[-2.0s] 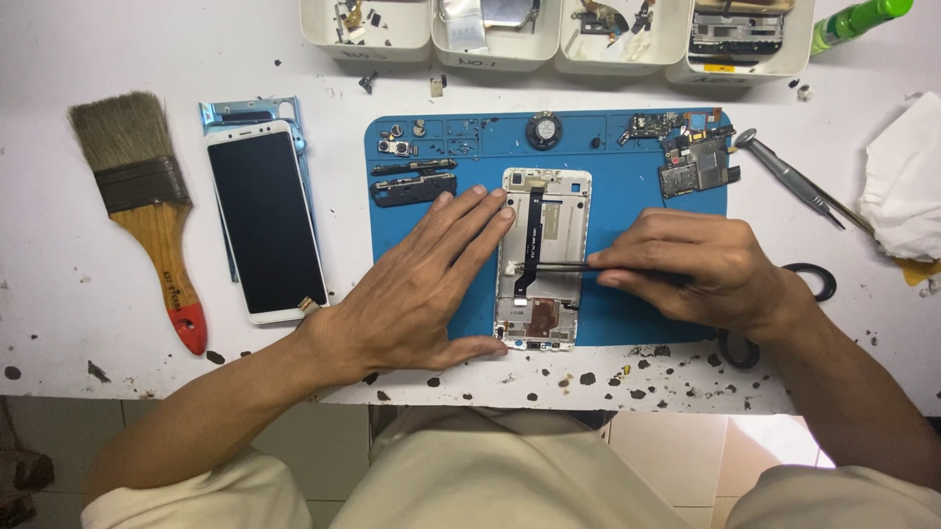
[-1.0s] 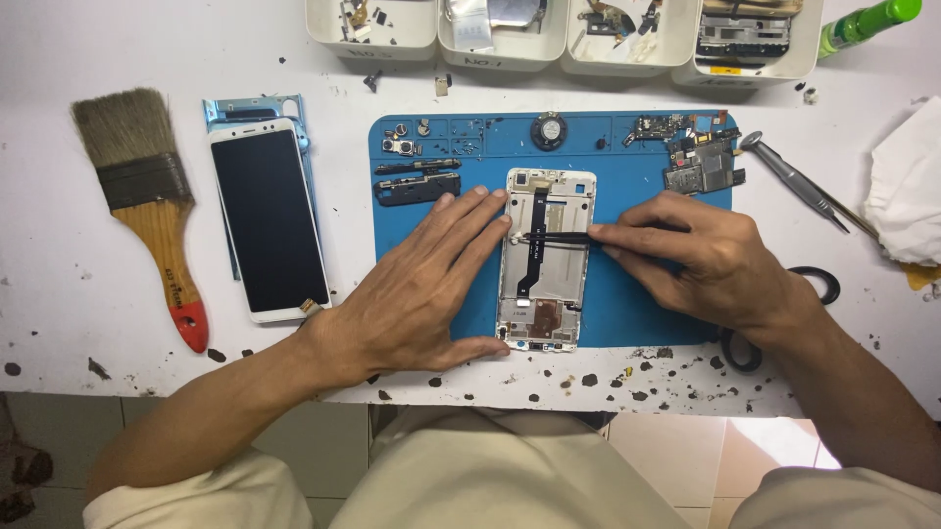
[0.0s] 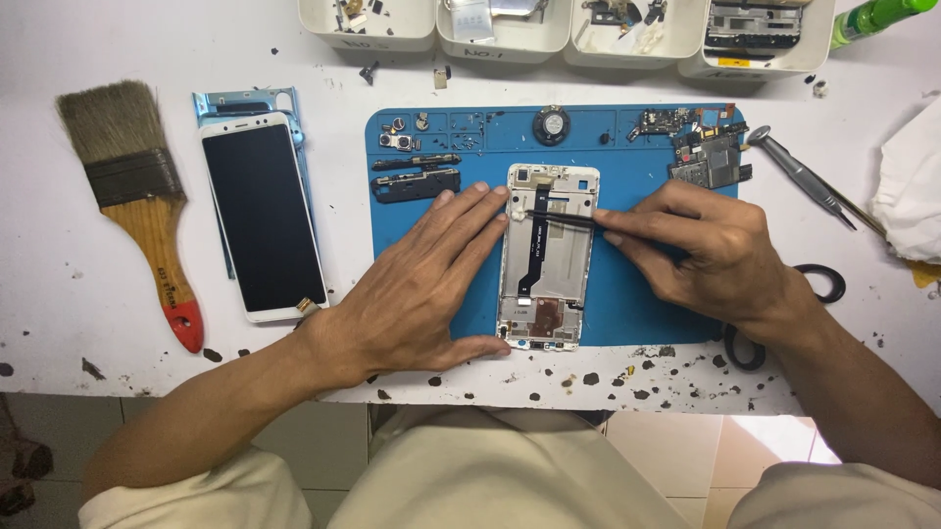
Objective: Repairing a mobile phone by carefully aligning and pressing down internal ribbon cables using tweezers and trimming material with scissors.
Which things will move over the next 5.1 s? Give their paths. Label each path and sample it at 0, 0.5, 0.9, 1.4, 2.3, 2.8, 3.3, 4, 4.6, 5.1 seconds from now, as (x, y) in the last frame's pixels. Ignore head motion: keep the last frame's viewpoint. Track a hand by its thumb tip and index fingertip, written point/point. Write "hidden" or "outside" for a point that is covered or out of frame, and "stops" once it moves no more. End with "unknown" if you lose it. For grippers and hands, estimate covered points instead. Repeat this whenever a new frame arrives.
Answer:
black tweezers: (588, 222) (588, 243) (585, 267) (583, 275) (581, 287) (596, 229) (588, 253) (586, 266) (590, 275) (611, 266)
small white wad: (519, 213) (519, 241) (518, 267) (516, 276) (514, 290) (528, 219) (521, 253) (519, 268) (523, 278) (546, 272)
right hand: (608, 237)/(598, 216) (608, 256)/(598, 239) (608, 278)/(593, 262) (612, 287)/(589, 270) (611, 297)/(585, 281) (613, 249)/(611, 236) (614, 265)/(600, 252) (610, 274)/(594, 259) (617, 284)/(597, 267) (638, 268)/(621, 257)

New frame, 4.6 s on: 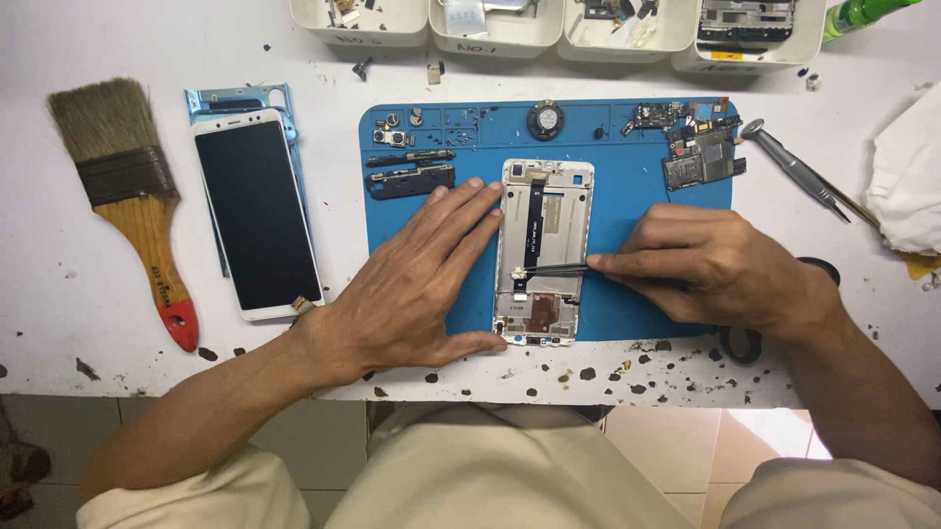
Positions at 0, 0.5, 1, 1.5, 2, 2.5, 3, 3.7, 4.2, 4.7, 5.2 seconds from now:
black tweezers: (585, 269) (607, 259) (615, 248) (600, 238) (596, 256) (589, 273) (583, 279) (604, 208) (603, 203) (597, 224) (596, 258)
small white wad: (519, 272) (542, 267) (547, 250) (533, 235) (531, 258) (523, 278) (519, 285) (537, 194) (536, 193) (531, 218) (530, 263)
right hand: (613, 277)/(593, 260) (633, 261)/(616, 250) (642, 253)/(625, 240) (628, 260)/(612, 244) (625, 269)/(605, 253) (622, 286)/(596, 270) (617, 289)/(590, 273) (623, 227)/(618, 212) (621, 217)/(618, 207) (621, 237)/(611, 223) (627, 260)/(606, 248)

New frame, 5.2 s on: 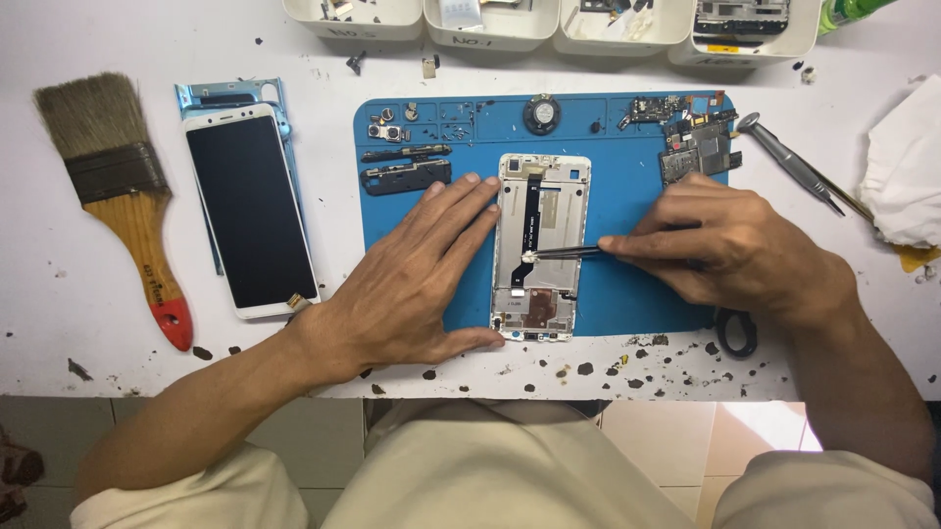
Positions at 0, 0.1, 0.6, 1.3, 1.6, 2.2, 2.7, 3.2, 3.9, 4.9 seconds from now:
black tweezers: (594, 251) (595, 230) (588, 201) (582, 234) (581, 241) (574, 258) (576, 232) (577, 244) (590, 209) (585, 230)
small white wad: (528, 257) (529, 232) (521, 189) (514, 233) (514, 241) (508, 259) (509, 226) (510, 241) (523, 202) (518, 229)
right hand: (625, 253)/(604, 242) (622, 242)/(608, 229) (606, 217)/(602, 205) (610, 244)/(593, 229) (612, 254)/(590, 240) (608, 262)/(581, 250) (601, 244)/(591, 230) (610, 253)/(588, 238) (613, 223)/(604, 213) (615, 237)/(597, 227)

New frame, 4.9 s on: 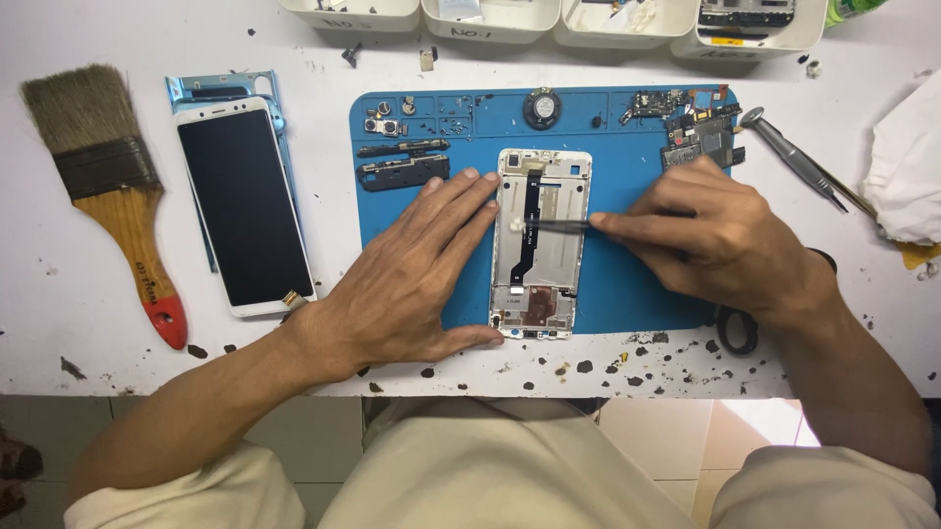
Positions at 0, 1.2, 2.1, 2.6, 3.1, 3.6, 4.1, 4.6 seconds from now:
black tweezers: (585, 226) (585, 212) (582, 220) (580, 236) (592, 207) (595, 193) (578, 193) (575, 244)
small white wad: (518, 225) (516, 205) (513, 215) (512, 237) (523, 200) (525, 183) (510, 181) (507, 241)
right hand: (616, 234)/(597, 224) (611, 230)/(599, 215) (611, 233)/(592, 222) (613, 246)/(588, 235) (616, 222)/(604, 215) (610, 209)/(606, 203) (600, 202)/(589, 199) (611, 247)/(584, 236)

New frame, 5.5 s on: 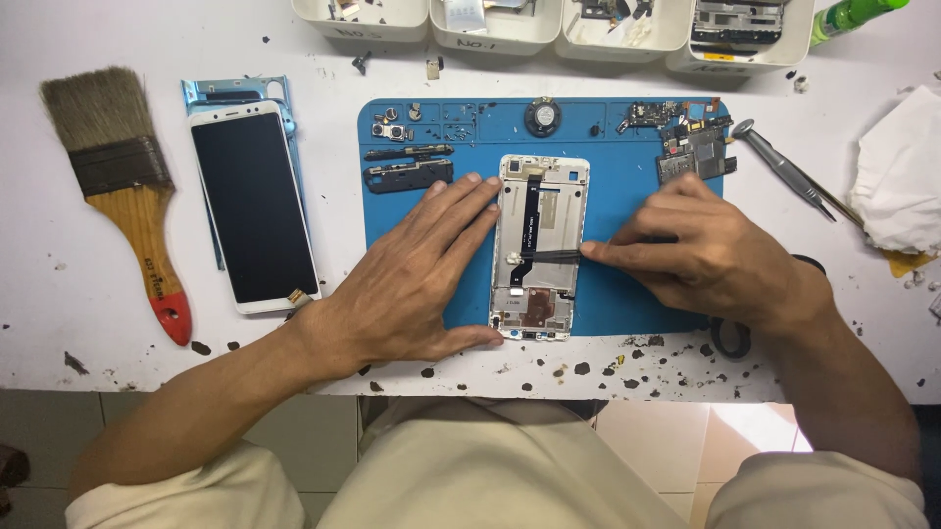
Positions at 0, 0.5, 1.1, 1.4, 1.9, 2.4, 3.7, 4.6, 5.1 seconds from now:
black tweezers: (579, 256) (578, 265) (580, 263) (593, 211) (594, 212) (596, 237) (608, 272) (624, 273) (573, 259)
small white wad: (515, 259) (512, 266) (514, 268) (524, 199) (525, 203) (523, 243) (508, 288) (530, 304) (524, 228)
left hand: (503, 345)/(500, 206) (506, 334)/(498, 298) (502, 332)/(498, 317) (501, 332)/(498, 316) (502, 332)/(497, 313) (507, 313)/(495, 279) (511, 301)/(491, 264) (520, 316)/(500, 280) (528, 329)/(502, 279)
right hand: (617, 259)/(587, 245) (621, 264)/(589, 255) (621, 269)/(587, 255) (611, 226)/(601, 212) (616, 231)/(606, 206) (621, 246)/(608, 225) (650, 276)/(638, 263) (656, 273)/(629, 266) (612, 311)/(579, 295)

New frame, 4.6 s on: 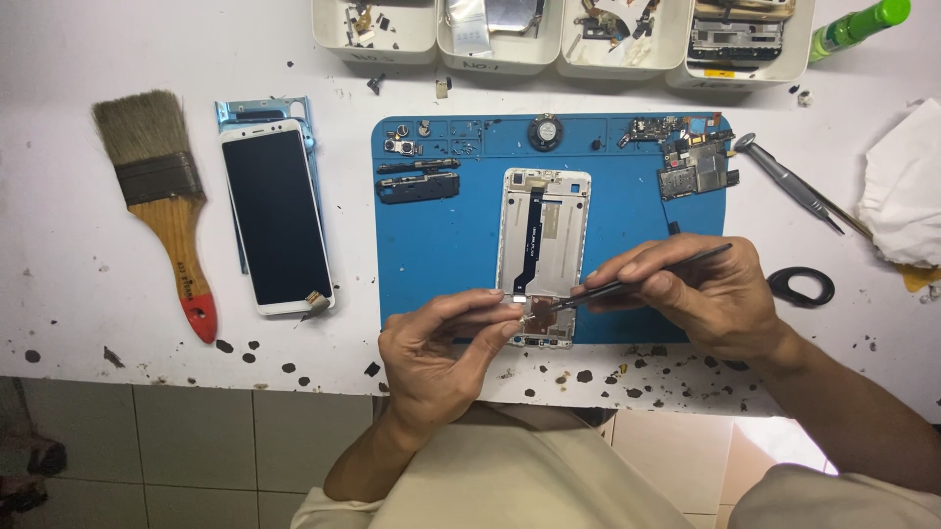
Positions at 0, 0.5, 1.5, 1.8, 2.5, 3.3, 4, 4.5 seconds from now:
black tweezers: (617, 287) (567, 272) (589, 267) (587, 267) (586, 239) (579, 212) (583, 231) (585, 233)
small white wad: (526, 314) (521, 242) (522, 242) (522, 242) (517, 238) (513, 206) (515, 221) (513, 230)
left hand: (518, 325)/(498, 290) (528, 339)/(503, 289) (520, 295)/(514, 247) (514, 292)/(513, 247) (541, 360)/(495, 258) (533, 344)/(496, 261) (520, 282)/(507, 224) (504, 282)/(507, 235)
right hand: (648, 287)/(622, 279) (604, 322)/(572, 306) (607, 297)/(592, 275) (605, 289)/(594, 269) (604, 254)/(585, 236) (597, 223)/(577, 209) (602, 241)/(585, 228) (602, 243)/(584, 233)

